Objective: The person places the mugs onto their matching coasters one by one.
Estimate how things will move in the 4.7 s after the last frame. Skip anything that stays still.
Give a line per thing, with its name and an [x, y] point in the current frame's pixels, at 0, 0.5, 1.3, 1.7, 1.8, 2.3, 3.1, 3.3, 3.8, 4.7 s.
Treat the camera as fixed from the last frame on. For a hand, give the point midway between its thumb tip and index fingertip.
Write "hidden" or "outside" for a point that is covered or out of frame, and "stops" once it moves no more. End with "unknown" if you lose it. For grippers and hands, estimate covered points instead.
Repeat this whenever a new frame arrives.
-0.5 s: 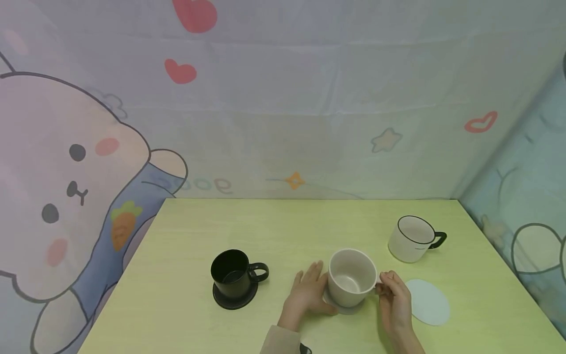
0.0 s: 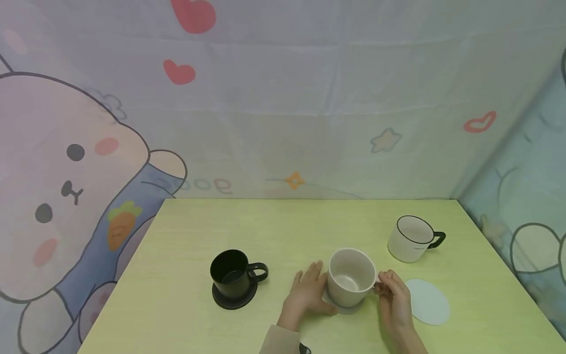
left hand: [328, 285] [328, 285] [328, 290] [329, 307] [332, 311] [356, 314] [383, 298] [387, 298] [397, 297] [408, 294]
right hand: [374, 271] [372, 274] [385, 275] [394, 281] [395, 282] [404, 283] [420, 285] [423, 286] [432, 284] [435, 264]

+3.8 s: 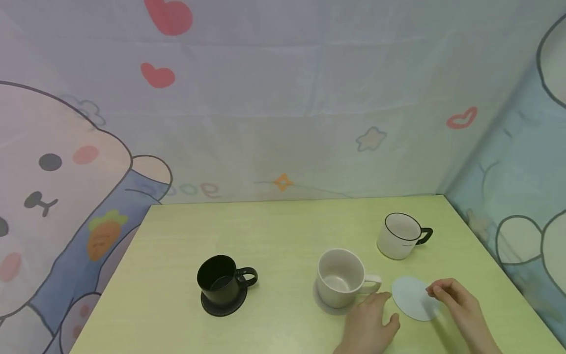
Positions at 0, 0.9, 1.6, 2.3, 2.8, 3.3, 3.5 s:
left hand: [386, 296] [397, 292] stops
right hand: [421, 280] [423, 260] [423, 253] [423, 243] [420, 226] [415, 221] [414, 220]

